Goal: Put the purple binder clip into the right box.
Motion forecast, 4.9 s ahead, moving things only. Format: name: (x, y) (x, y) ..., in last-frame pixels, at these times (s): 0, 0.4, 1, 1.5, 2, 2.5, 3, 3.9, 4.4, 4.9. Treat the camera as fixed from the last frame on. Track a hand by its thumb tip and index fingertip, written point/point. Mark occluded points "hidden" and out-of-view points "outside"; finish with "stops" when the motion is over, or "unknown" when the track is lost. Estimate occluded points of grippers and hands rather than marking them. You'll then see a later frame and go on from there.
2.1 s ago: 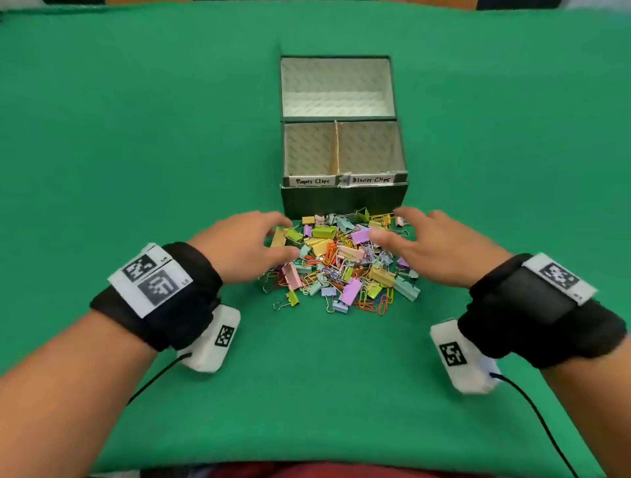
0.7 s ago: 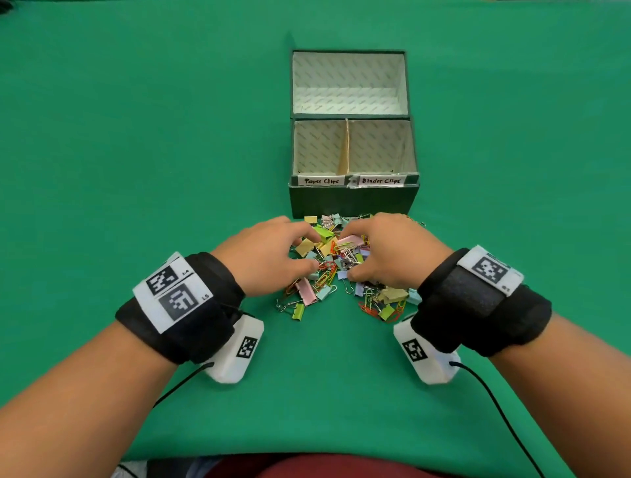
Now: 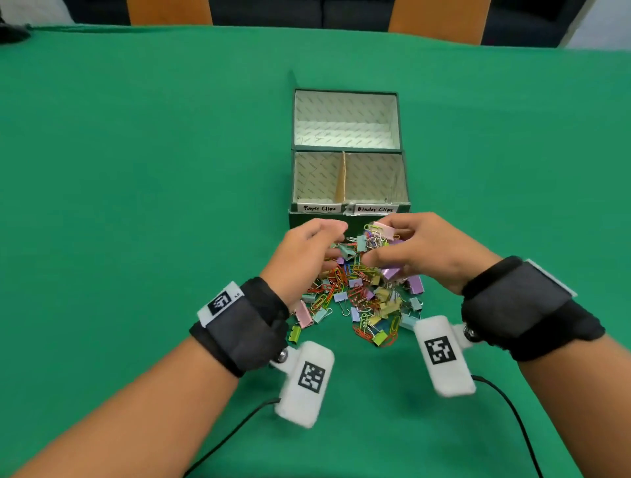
handful of mixed clips: (357, 248) (359, 246) (339, 246) (327, 247) (324, 247) (324, 244) (326, 244) (325, 247) stops
purple binder clip: hidden hidden (352, 261) (342, 274) (340, 259) (382, 162) hidden hidden hidden hidden
purple binder clip: hidden (378, 236) (359, 230) (351, 229) (343, 227) (342, 227) (344, 228) (343, 202) (375, 140) hidden
pink binder clip: hidden hidden (342, 232) (333, 232) (326, 230) (325, 230) (327, 231) (326, 232) stops
left hand: (341, 224)/(351, 227) (347, 210)/(379, 221) (335, 218)/(366, 214) (326, 219)/(354, 217) (318, 218)/(347, 211) (318, 217)/(347, 209) (319, 216)/(348, 210) (323, 214)/(350, 206) (325, 216)/(355, 210) (324, 218)/(351, 213)
right hand: (363, 265)/(366, 249) (347, 270)/(334, 232) (357, 208)/(343, 205) (326, 264)/(328, 257) (330, 280)/(334, 253) (371, 171)/(382, 157) (349, 185)/(352, 188) (351, 199)/(354, 213) (376, 139)/(381, 141) (329, 222)/(319, 214)

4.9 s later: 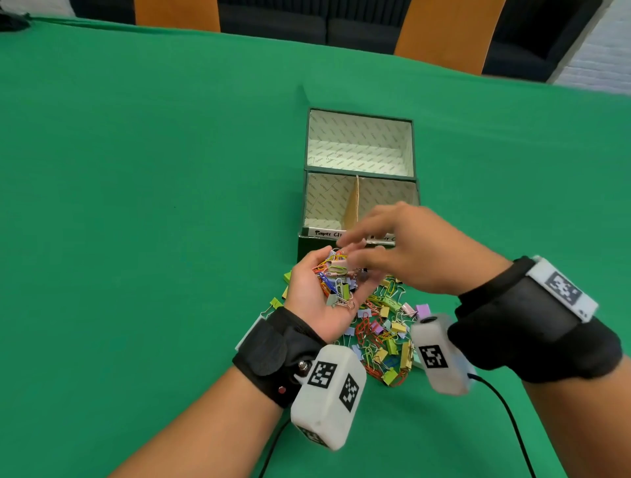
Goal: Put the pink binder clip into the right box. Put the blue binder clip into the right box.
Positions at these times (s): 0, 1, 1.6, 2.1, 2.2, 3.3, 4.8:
pink binder clip: (339, 264) (343, 239) (343, 234) (350, 233) (356, 223) hidden hidden
right hand: (344, 253)/(334, 243) (348, 244)/(354, 236) (354, 232)/(358, 230) (361, 234)/(366, 230) (369, 222)/(372, 218) (359, 271)/(356, 263) (336, 292)/(342, 272)

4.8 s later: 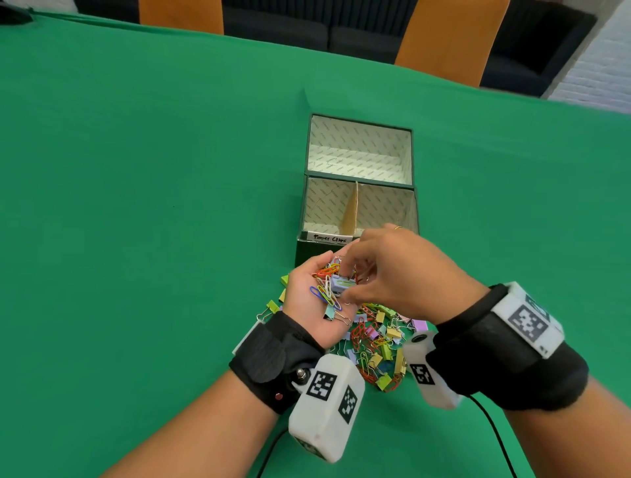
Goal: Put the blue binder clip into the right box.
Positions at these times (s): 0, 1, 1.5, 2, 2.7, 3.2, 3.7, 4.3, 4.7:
blue binder clip: (341, 284) (350, 266) (366, 251) (364, 250) hidden hidden hidden hidden hidden
blue binder clip: hidden (333, 261) (337, 264) (338, 264) (337, 263) (337, 261) (354, 239) (393, 183) hidden
right hand: (334, 296)/(340, 276) (340, 267)/(347, 263) (355, 262)/(347, 250) (346, 264)/(345, 253) (375, 224)/(375, 212) (339, 263)/(333, 264) (353, 243)/(362, 242) (391, 185)/(401, 181) (352, 244)/(361, 247)

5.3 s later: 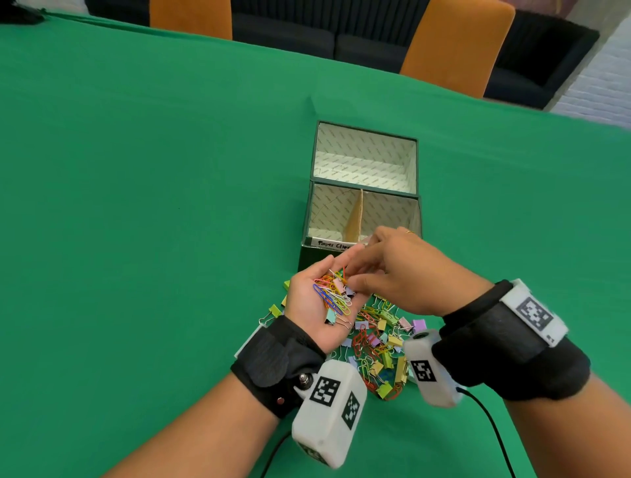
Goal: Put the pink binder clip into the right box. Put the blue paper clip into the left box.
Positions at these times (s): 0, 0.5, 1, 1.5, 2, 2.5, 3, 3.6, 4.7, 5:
small pink binder clip: (339, 285) (361, 250) (384, 211) hidden hidden hidden hidden hidden hidden hidden
small blue binder clip: (350, 291) (349, 287) (349, 287) (347, 287) (357, 260) hidden hidden hidden hidden hidden
small teal binder clip: (331, 315) (330, 314) (330, 315) (329, 314) (330, 313) (329, 313) (361, 261) (400, 197) (371, 237) (394, 209)
right hand: (340, 281)/(341, 279) (346, 277)/(364, 276) (386, 204)/(397, 214) (349, 273)/(353, 271) (360, 251)/(372, 257) (376, 231)/(389, 234) (341, 324)/(343, 316) (411, 197)/(417, 206) (379, 243)/(376, 245) (398, 212)/(400, 213)

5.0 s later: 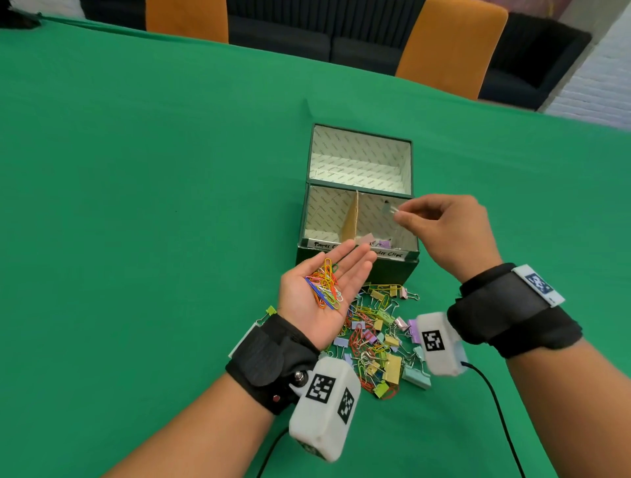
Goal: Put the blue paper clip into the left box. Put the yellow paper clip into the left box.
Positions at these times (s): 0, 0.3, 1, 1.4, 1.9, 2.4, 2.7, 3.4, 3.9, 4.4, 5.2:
handful of mixed clips: (323, 286) (324, 286) (319, 283) (323, 283) (306, 284) stops
blue paper clip: (315, 289) (317, 290) (330, 277) (338, 258) (343, 227) hidden hidden hidden hidden hidden hidden
left hand: (329, 257)/(360, 250) (327, 257)/(356, 250) (320, 255)/(347, 245) (319, 250)/(345, 242) (308, 250)/(336, 241) (303, 255)/(332, 246) (305, 256)/(332, 244) (301, 256)/(329, 246) (306, 254)/(333, 245) (301, 257)/(325, 246) (300, 257)/(328, 246)
right hand: (393, 213)/(395, 213) (378, 224)/(376, 227) (334, 290)/(329, 285) (339, 275)/(333, 269) (339, 247)/(340, 239) (328, 232)/(335, 227) (311, 265)/(319, 270) (314, 281)/(313, 279) (330, 206)/(332, 201) (299, 275)/(308, 270) (312, 276)/(308, 281)

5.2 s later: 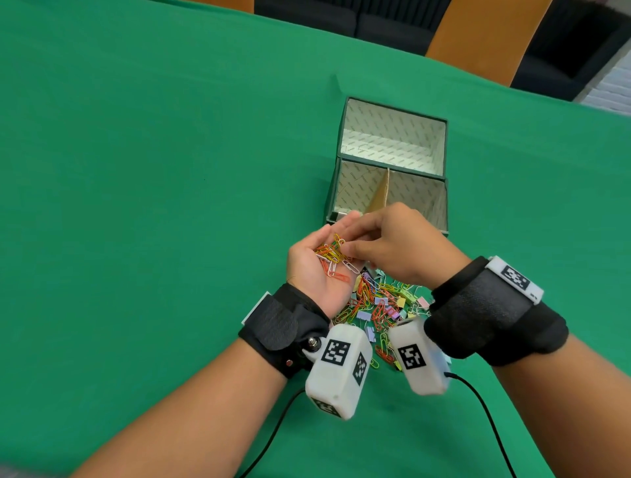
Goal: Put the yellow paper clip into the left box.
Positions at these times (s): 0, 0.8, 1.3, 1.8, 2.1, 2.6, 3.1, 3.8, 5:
handful of mixed clips: (333, 259) (334, 261) (332, 262) (334, 262) (332, 259) (334, 260) (333, 262) (334, 264) (320, 255)
yellow paper clip: (339, 243) (372, 173) hidden hidden hidden hidden hidden hidden hidden
yellow paper clip: hidden hidden hidden hidden (333, 252) (349, 253) (366, 238) (363, 203) hidden
right hand: (341, 248)/(339, 251) (368, 179)/(370, 175) (328, 246)/(332, 240) (334, 251)/(330, 248) (340, 255)/(338, 255) (351, 255)/(343, 247) (373, 230)/(359, 230) (361, 182)/(359, 185) (322, 260)/(320, 244)

